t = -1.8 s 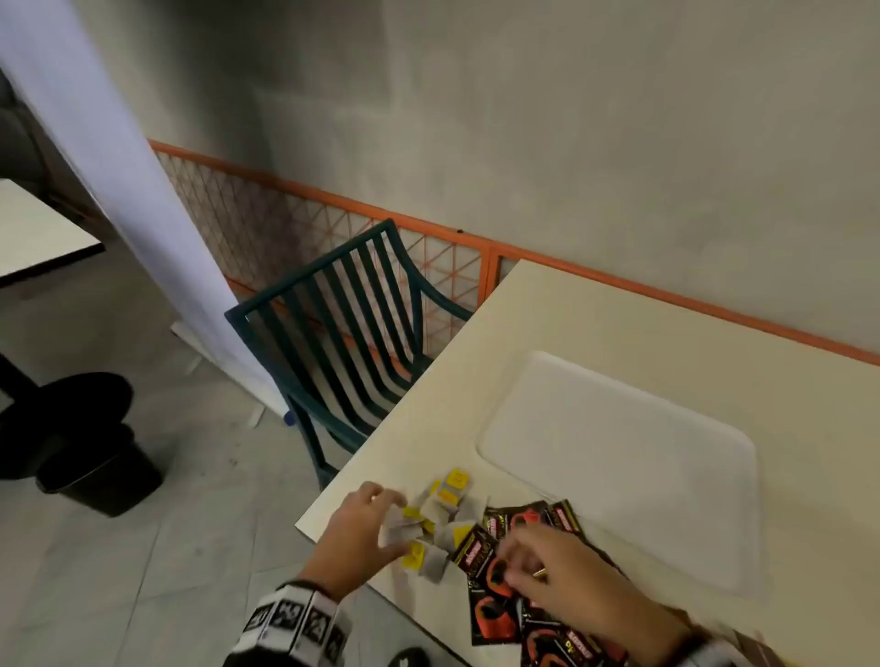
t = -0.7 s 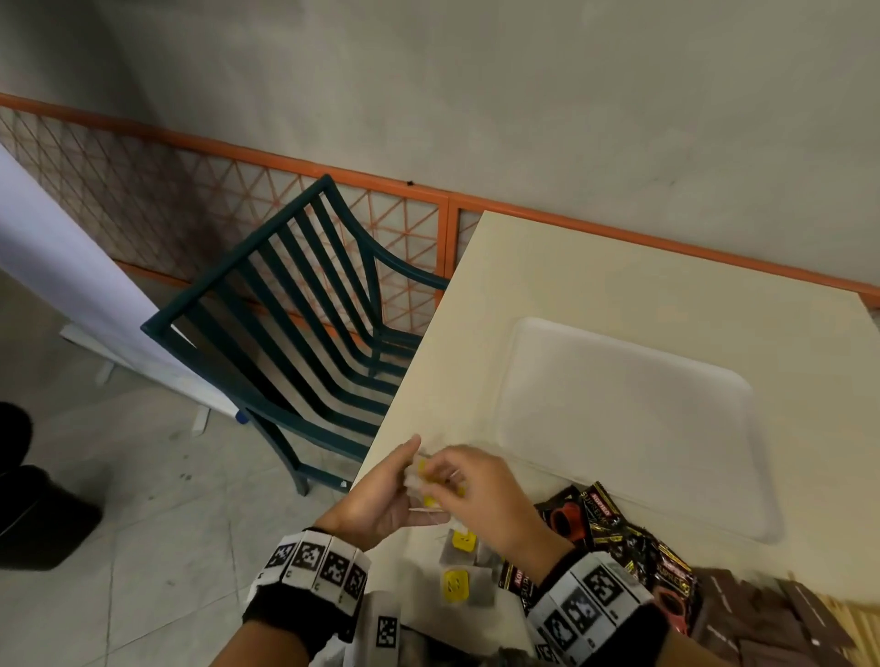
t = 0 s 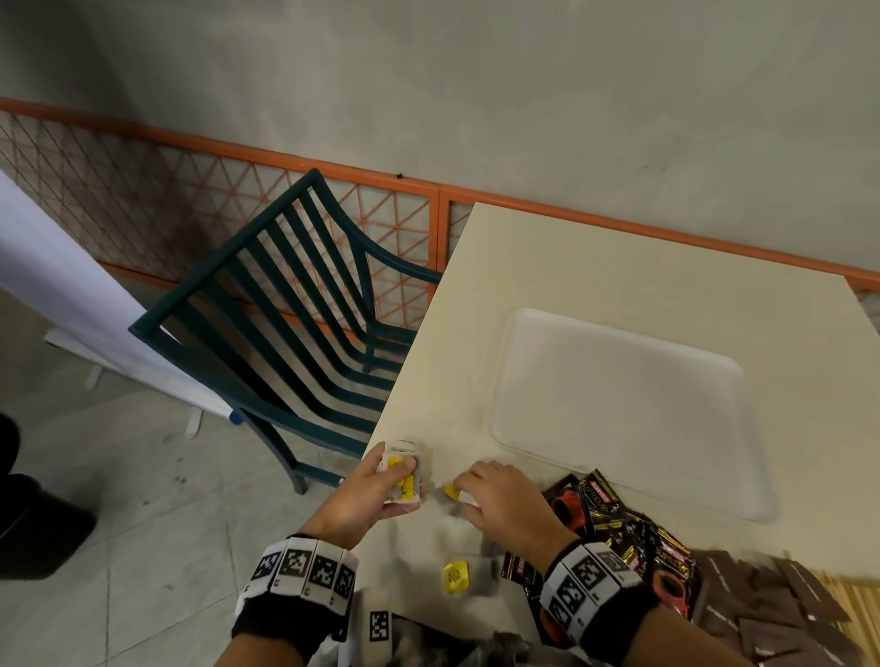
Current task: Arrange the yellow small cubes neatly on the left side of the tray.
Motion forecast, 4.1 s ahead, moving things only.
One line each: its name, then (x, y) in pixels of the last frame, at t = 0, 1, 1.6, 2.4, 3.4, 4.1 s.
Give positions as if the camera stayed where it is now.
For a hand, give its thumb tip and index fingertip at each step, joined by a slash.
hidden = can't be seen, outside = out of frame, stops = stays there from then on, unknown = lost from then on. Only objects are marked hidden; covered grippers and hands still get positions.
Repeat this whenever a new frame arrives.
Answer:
bunch of yellow-tagged tea bags: (401, 476) (391, 478) (390, 485) (474, 553) (496, 481) (576, 483)
left hand: (416, 458)/(420, 448) (411, 481)/(413, 455) (407, 488)/(410, 462) (467, 586)/(476, 549) (521, 441)/(528, 452) (598, 455)/(608, 457)
right hand: (453, 497)/(455, 482) (486, 528)/(491, 467) (465, 514)/(452, 465) (509, 457)/(519, 443) (572, 461)/(582, 442) (602, 452)/(596, 445)

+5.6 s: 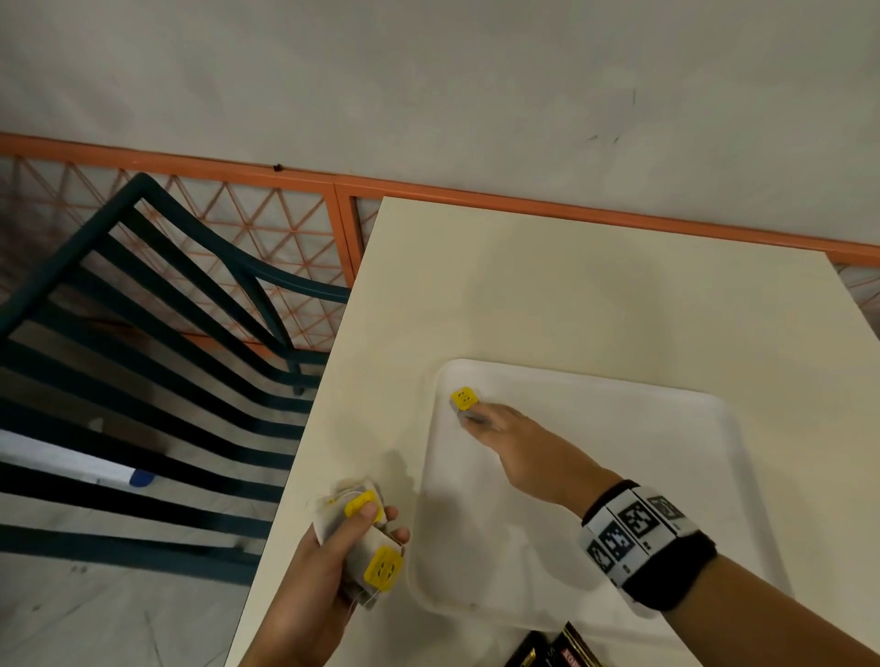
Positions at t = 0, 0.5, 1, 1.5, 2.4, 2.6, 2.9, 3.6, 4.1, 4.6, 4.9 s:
tea bag with yellow tag: (465, 403) (460, 385) stops
tea bag with yellow tag: hidden hidden hidden (405, 533) (437, 491) (453, 458) (499, 397) (491, 385) stops
tea bag with yellow tag: hidden hidden hidden hidden hidden hidden hidden hidden (407, 494) (448, 511) (425, 490)
bunch of yellow-tagged tea bags: (362, 540) (371, 542) (383, 535) (373, 503) (386, 491) (382, 503) (374, 508) (387, 507) (395, 520) (395, 506) (378, 500)
left hand: (374, 499)/(387, 485) (380, 499)/(395, 485) (394, 501)/(410, 485) (395, 478)/(398, 466) (440, 496)/(413, 451) (409, 479)/(406, 458) (388, 477)/(393, 461) (407, 483)/(408, 463) (434, 522)/(426, 473) (442, 503)/(421, 469) (420, 484)/(399, 458)
right hand: (507, 437)/(458, 409) (482, 425)/(450, 387) (482, 423)/(447, 392) (404, 533)/(420, 524) (444, 495)/(441, 494) (463, 465)/(461, 460) (505, 397)/(517, 399) (493, 382)/(501, 383) (424, 479)/(423, 480) (438, 477)/(432, 473) (438, 499)/(431, 490)

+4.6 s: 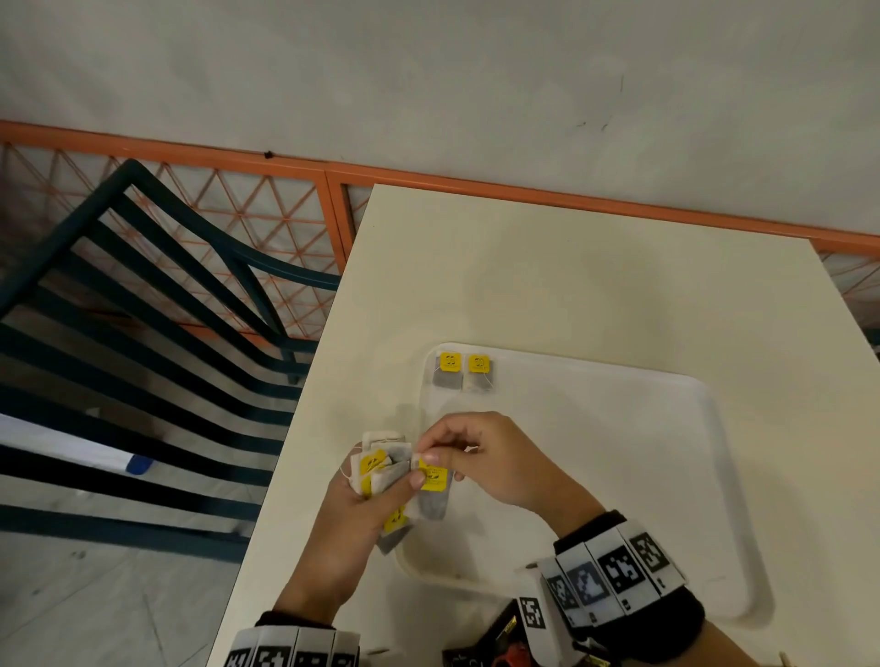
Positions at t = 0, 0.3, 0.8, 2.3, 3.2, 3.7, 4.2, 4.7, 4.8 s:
tea bag with yellow tag: (432, 485) (410, 466) (442, 415) stops
tea bag with yellow tag: hidden hidden hidden (452, 474) (473, 413) stops
tea bag with yellow tag: hidden hidden hidden (407, 537) (444, 544) (444, 544) (439, 544) (422, 496) (430, 483)
bunch of yellow-tagged tea bags: (381, 481) (365, 476) (366, 485) (401, 481) (374, 478) (366, 486) (395, 503) (372, 494) (366, 491)
left hand: (426, 477)/(407, 446) (405, 460)/(386, 437) (366, 458)/(377, 451) (441, 483)/(428, 456) (390, 458)/(399, 449) (379, 464)/(384, 452) (428, 521)/(419, 493) (407, 497)/(398, 480) (397, 490)/(391, 481)
right hand: (422, 453)/(415, 448) (422, 475)/(416, 466) (450, 419)/(468, 412) (452, 464)/(447, 444) (480, 414)/(494, 412) (453, 452)/(466, 447) (433, 552)/(430, 528) (433, 503)/(433, 498) (437, 491)/(439, 490)

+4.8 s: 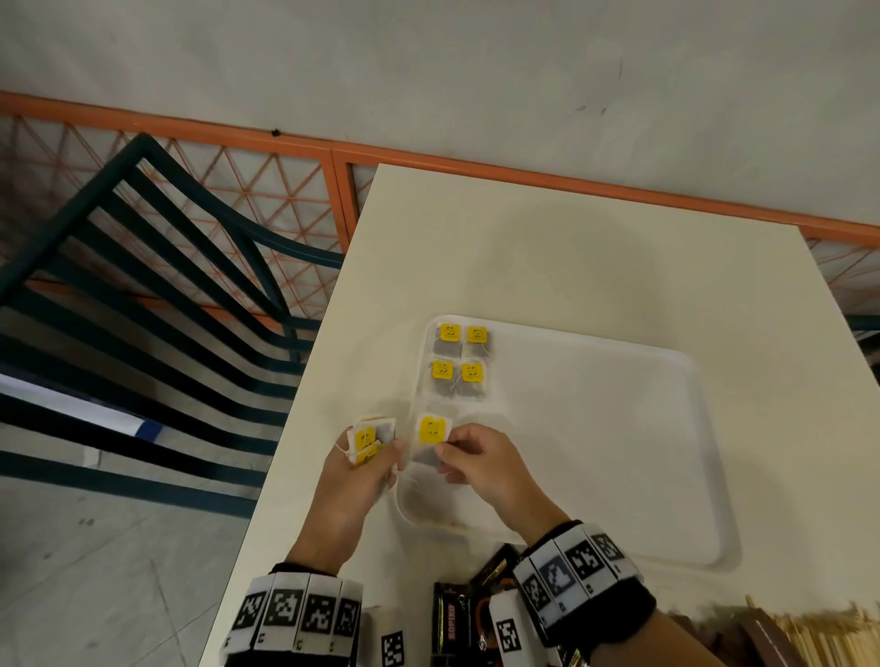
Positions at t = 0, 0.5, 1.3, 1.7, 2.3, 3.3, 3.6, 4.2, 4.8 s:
tea bag with yellow tag: (430, 437) (431, 417) stops
tea bag with yellow tag: hidden hidden (440, 443) (453, 463) (449, 452) (467, 418) stops
tea bag with yellow tag: hidden hidden hidden hidden hidden hidden hidden (426, 477) (426, 459)
bunch of yellow-tagged tea bags: (371, 441) (370, 455) (390, 464) (408, 459) (403, 452) (414, 460) (417, 461) (408, 484) hidden
left hand: (400, 441)/(395, 432) (377, 445)/(385, 437) (402, 456)/(416, 448) (436, 460)/(435, 443) (429, 447)/(435, 430) (421, 455)/(436, 444) (425, 459)/(441, 451) (437, 490)/(445, 486) (374, 491)/(377, 462)
right hand: (436, 446)/(439, 445) (437, 419)/(446, 432) (447, 435)/(446, 434) (445, 445)/(457, 420) (450, 445)/(457, 435) (472, 413)/(482, 396) (470, 417)/(470, 422) (432, 490)/(438, 473) (419, 469)/(445, 453)

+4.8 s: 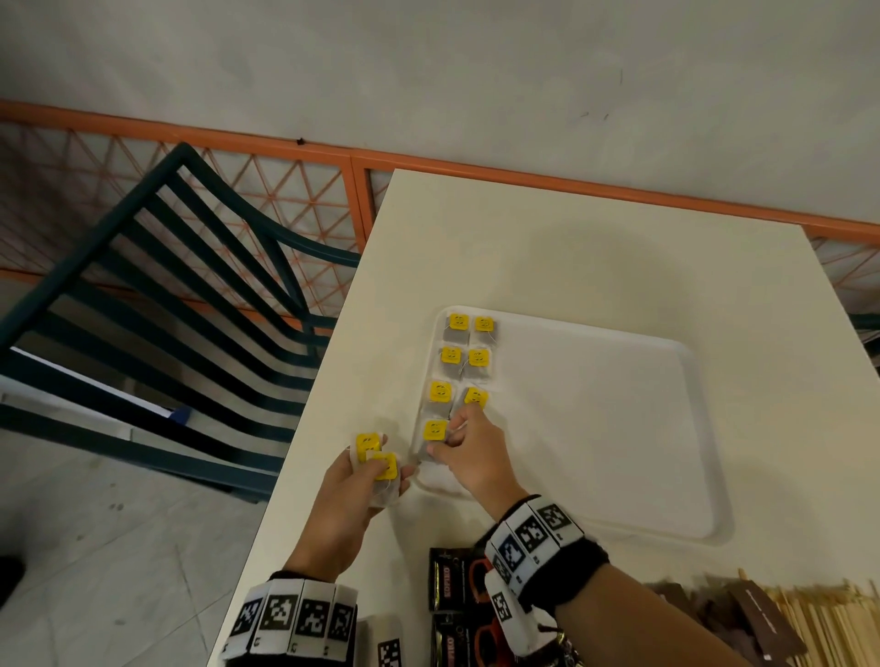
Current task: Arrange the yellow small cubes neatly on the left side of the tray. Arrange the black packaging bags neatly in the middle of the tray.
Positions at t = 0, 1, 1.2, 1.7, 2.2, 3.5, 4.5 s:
tea bag with yellow tag: (384, 473) (425, 454) (442, 457) (466, 438) stops
tea bag with yellow tag: (367, 447) (396, 443) (411, 448) (426, 452) (451, 463) stops
bunch of black coffee sachets: hidden hidden hidden hidden hidden (444, 586) (358, 603)
left hand: (387, 459)/(390, 434) (422, 446)/(419, 433) (432, 444)/(441, 435) (430, 457)/(429, 456) (450, 464)/(443, 461) (458, 544)/(466, 534) (407, 574)/(404, 526)
right hand: (427, 444)/(452, 429) (442, 442)/(440, 441) (441, 465)/(450, 462) (472, 442)/(486, 437) (519, 460)/(526, 459) (546, 550)/(560, 531) (457, 621)/(454, 572)

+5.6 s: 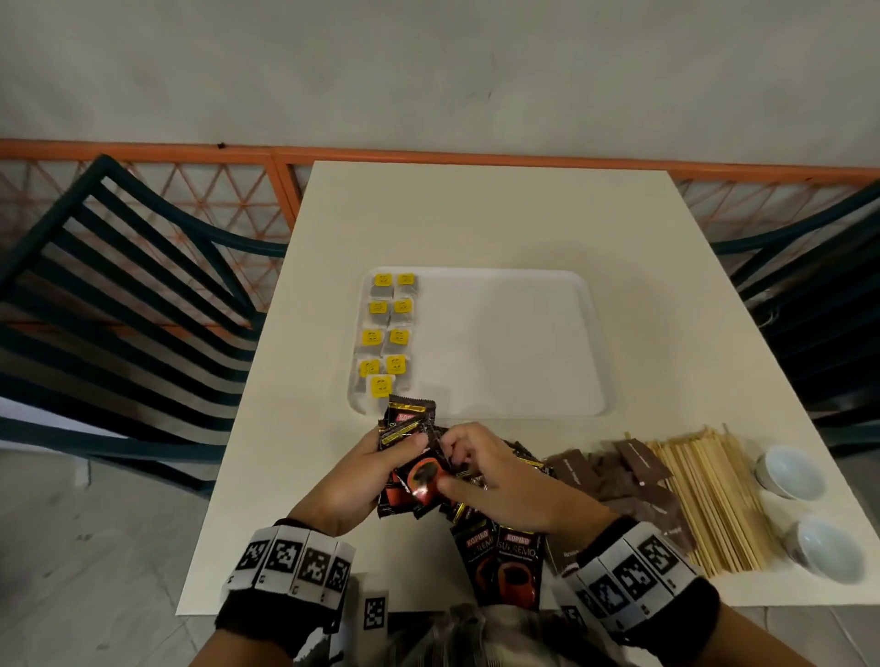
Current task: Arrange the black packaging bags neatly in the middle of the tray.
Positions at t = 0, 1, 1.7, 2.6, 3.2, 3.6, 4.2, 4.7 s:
bunch of black coffee sachets: (410, 461) (378, 455) (427, 447) (435, 407) (388, 348) (374, 342) (387, 337) (390, 338)
black coffee sachet: hidden hidden hidden (455, 392) (422, 322) (441, 268) (434, 267) (434, 263)
black coffee sachet: hidden hidden hidden hidden (384, 326) (377, 327) (392, 321) (408, 306)
left hand: (424, 435)/(438, 431) (402, 435)/(397, 386) (455, 427)/(462, 408) (442, 390)/(449, 377) (402, 339)/(398, 322) (380, 337)/(378, 324) (392, 329)/(389, 316) (399, 317)/(399, 308)
right hand: (436, 484)/(436, 445) (461, 493)/(442, 481) (429, 409)/(432, 345) (454, 373)/(467, 367) (436, 331)/(437, 331) (454, 286)/(459, 280) (446, 277)/(451, 277) (431, 314)/(427, 315)

